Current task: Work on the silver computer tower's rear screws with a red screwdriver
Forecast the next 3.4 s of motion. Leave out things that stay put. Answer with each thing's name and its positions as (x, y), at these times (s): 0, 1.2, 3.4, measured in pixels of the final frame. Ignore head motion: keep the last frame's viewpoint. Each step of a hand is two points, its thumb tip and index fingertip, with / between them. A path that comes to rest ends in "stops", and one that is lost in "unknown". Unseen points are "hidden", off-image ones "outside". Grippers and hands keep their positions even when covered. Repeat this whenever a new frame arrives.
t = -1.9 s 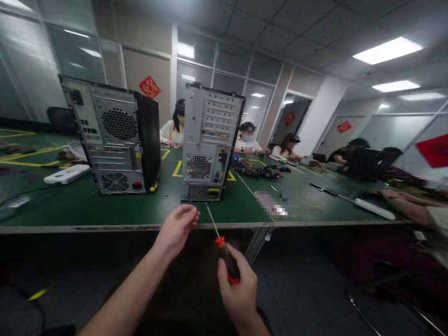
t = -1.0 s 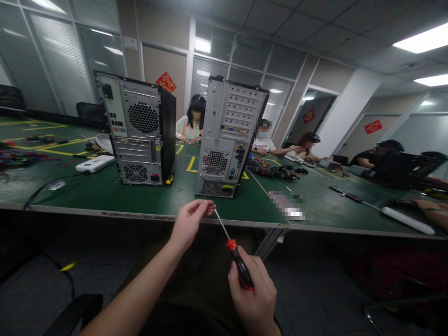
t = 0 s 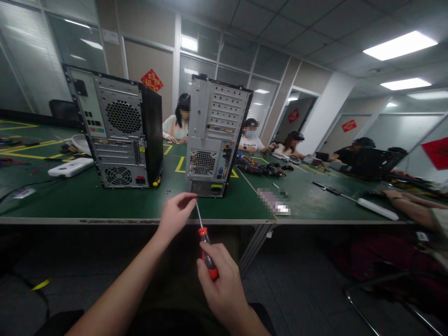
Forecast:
red and black screwdriver: (205, 242) (199, 224) (226, 188)
small metal screw: (196, 198) (195, 189) hidden
left hand: (198, 201)/(198, 197) (197, 191)/(190, 184) (197, 166)/(197, 168)
right hand: (204, 262)/(198, 246) (197, 241)/(198, 223) (220, 190)/(228, 189)

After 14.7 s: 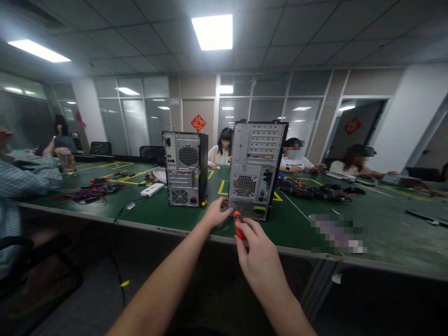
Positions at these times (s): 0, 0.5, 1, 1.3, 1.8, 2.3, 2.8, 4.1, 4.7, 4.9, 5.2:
right hand: (241, 234)/(233, 223) (240, 234)/(232, 226) (240, 235)/(232, 227) (242, 235)/(230, 229) (242, 237)/(230, 231) (244, 238)/(233, 233) (245, 240)/(231, 235) (234, 240)/(226, 230) (240, 235)/(232, 226) stops

